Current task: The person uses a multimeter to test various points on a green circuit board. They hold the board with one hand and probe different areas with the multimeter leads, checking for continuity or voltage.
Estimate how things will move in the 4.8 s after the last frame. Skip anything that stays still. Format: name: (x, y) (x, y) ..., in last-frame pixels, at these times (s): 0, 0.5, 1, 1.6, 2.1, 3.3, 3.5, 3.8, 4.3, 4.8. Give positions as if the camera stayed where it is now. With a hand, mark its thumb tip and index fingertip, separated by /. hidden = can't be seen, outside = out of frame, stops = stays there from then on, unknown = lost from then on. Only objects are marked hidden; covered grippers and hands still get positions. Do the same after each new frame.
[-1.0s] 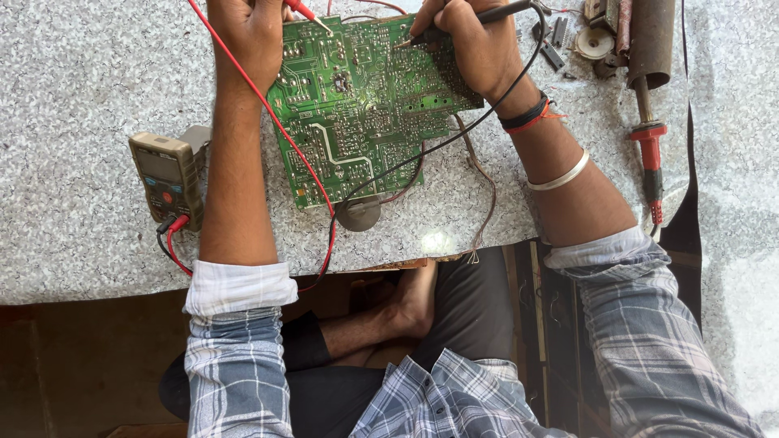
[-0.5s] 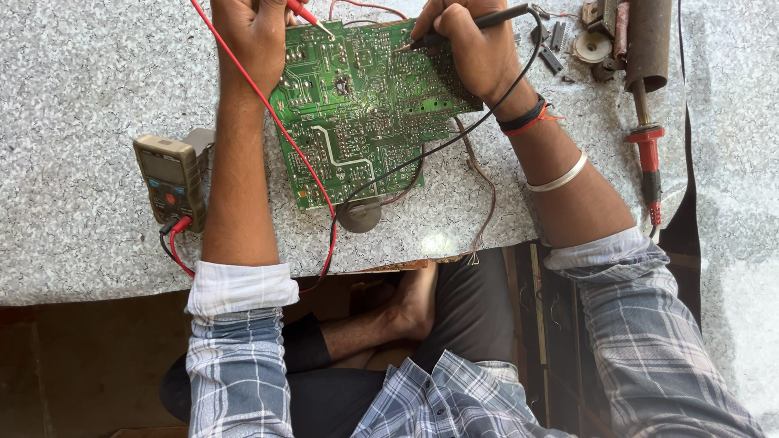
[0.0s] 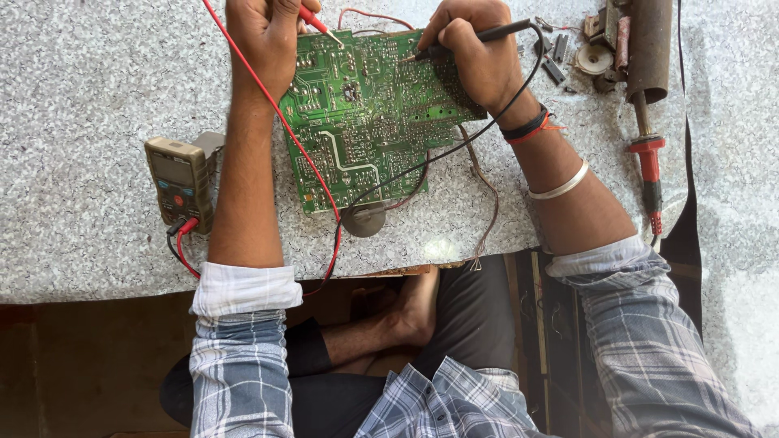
red multimeter probe: (306, 15) (294, 2) outside outside outside outside outside outside (306, 3) (301, 8)
black multimeter probe: (472, 40) (467, 42) (463, 43) (460, 45) (458, 45) (436, 65) (435, 68) (435, 67) (441, 59) (439, 56)
left hand: outside/(312, 5) outside/(314, 9) outside/(314, 10) outside/(314, 12) outside/(314, 10) outside/(315, 13) outside/(314, 14) outside/(316, 11) outside/(335, 13) outside/(328, 23)
right hand: (451, 32)/(427, 45) (448, 33)/(430, 42) (446, 34)/(429, 43) (439, 35)/(428, 43) (435, 38)/(427, 44) (446, 45)/outside (421, 45)/(392, 57) (418, 44)/(392, 57) (424, 29)/(395, 57) (416, 33)/(395, 57)

